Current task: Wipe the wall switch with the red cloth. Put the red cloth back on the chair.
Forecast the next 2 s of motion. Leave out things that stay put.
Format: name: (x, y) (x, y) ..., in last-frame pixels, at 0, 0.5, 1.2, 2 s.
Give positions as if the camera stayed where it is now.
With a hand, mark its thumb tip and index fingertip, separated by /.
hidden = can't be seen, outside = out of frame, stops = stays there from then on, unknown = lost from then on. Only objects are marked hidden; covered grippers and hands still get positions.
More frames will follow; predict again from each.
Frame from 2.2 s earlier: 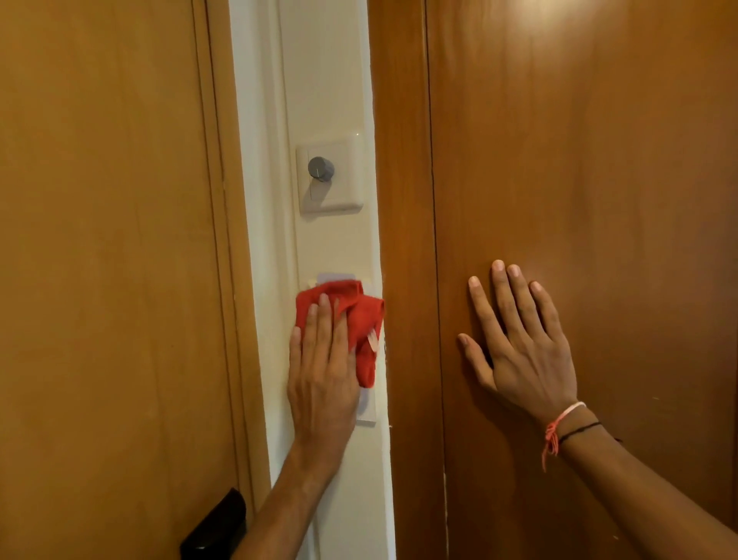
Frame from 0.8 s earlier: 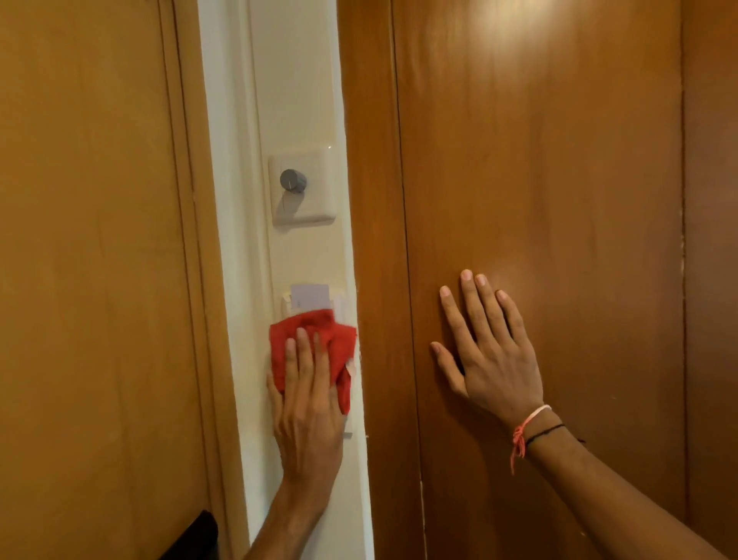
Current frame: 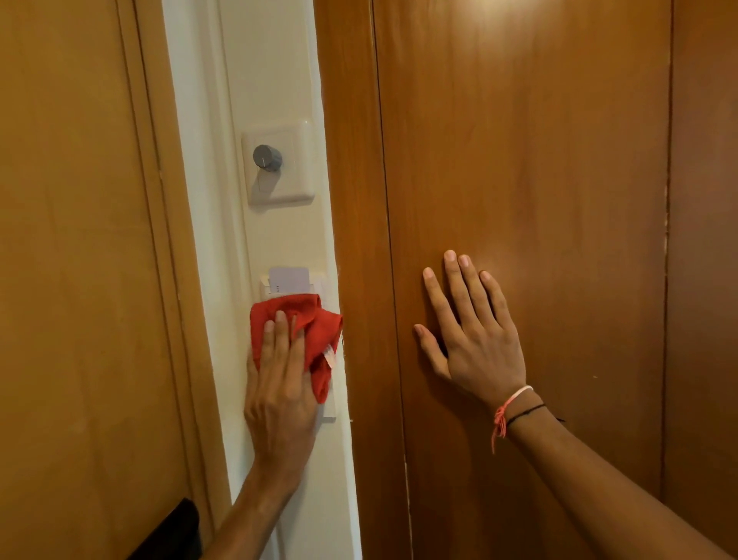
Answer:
red cloth: (296, 339) (321, 358) (435, 464) outside
left hand: (321, 367)/(291, 327) (318, 357)/(283, 315) (433, 457)/(412, 392) outside
right hand: (420, 321)/(437, 266) (420, 323)/(436, 267) (439, 442)/(436, 435) outside

